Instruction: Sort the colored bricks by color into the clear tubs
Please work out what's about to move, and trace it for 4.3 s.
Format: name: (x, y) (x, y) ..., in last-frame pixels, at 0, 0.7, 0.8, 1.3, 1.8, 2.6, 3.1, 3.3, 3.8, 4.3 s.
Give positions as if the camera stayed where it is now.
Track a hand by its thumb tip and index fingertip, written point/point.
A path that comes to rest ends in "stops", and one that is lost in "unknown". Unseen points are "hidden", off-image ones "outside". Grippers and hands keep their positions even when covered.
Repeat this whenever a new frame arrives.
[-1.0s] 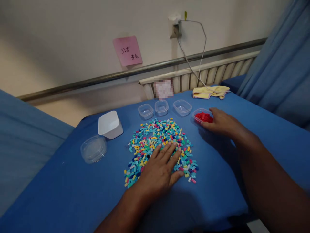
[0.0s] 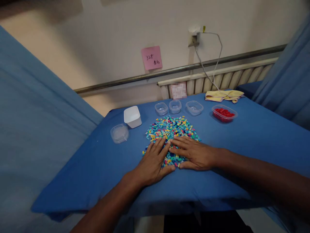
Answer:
left hand: (174, 170)/(171, 142) (174, 138)/(173, 128) (173, 146)/(173, 134) (163, 158)/(160, 139) (150, 124)/(153, 124) (152, 129)/(152, 125) (161, 132)/(163, 127) (159, 130)/(161, 126) (178, 147)/(180, 136) (165, 131)/(168, 128)
right hand: (181, 170)/(169, 150) (172, 141)/(169, 130) (174, 149)/(170, 135) (168, 162)/(160, 149) (192, 141)/(187, 128) (172, 128)/(170, 119) (157, 137)/(157, 127) (162, 128)/(159, 121) (197, 118)/(192, 117) (196, 121)/(191, 118)

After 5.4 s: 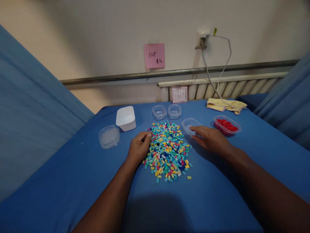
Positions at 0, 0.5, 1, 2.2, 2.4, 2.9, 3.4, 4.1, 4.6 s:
right hand: (194, 136)/(189, 128) (192, 147)/(189, 150) (193, 166)/(191, 167) (202, 128)/(197, 126) (201, 136)/(196, 131) (189, 145)/(183, 145) (189, 147)/(183, 148) (201, 127)/(197, 126) (188, 144)/(186, 145)

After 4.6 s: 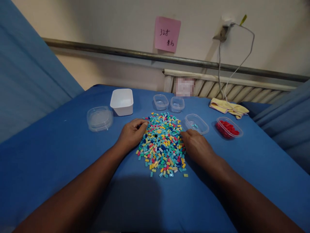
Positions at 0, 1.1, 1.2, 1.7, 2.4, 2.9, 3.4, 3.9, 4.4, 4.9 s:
right hand: (187, 140)/(183, 141) (202, 134)/(198, 130) (203, 134)/(199, 131) (181, 154)/(175, 157) (179, 158)/(177, 156) (196, 135)/(192, 134) (192, 156)/(189, 155) (189, 163)/(188, 162) (189, 164)/(185, 160) (193, 165)/(191, 170)

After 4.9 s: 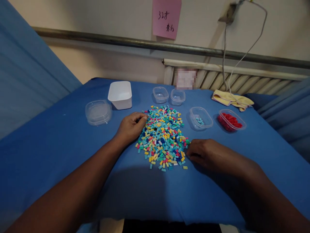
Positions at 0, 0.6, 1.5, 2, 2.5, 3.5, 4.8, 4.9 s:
right hand: (192, 158)/(190, 162) (195, 132)/(191, 131) (183, 153)/(181, 152) (180, 154)/(181, 152) (178, 156)/(180, 155) (197, 148)/(192, 149) (186, 156)/(188, 162) (186, 156)/(189, 162)

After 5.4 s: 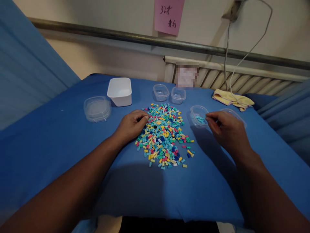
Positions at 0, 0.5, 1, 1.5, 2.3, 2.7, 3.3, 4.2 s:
right hand: (208, 119)/(204, 117) (179, 168)/(171, 148) (187, 154)/(178, 145) (180, 149)/(177, 150) (203, 118)/(200, 113) (173, 168)/(170, 164) (184, 151)/(179, 151) (191, 152)/(186, 152)

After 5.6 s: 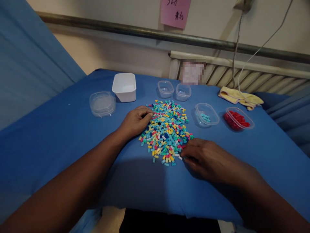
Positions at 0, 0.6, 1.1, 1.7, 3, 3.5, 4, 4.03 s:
left hand: (153, 115)/(154, 118) (153, 114)/(153, 119) (153, 115)/(153, 119) (169, 143)/(173, 139) (168, 138)/(171, 138) (168, 139)/(172, 138) (169, 136)/(172, 135) (169, 136)/(172, 135)
right hand: (186, 160)/(182, 162) (182, 157)/(183, 162) (204, 131)/(199, 128) (196, 130)/(193, 129) (181, 152)/(183, 157) (185, 143)/(184, 145) (207, 116)/(202, 114) (203, 118)/(198, 117)

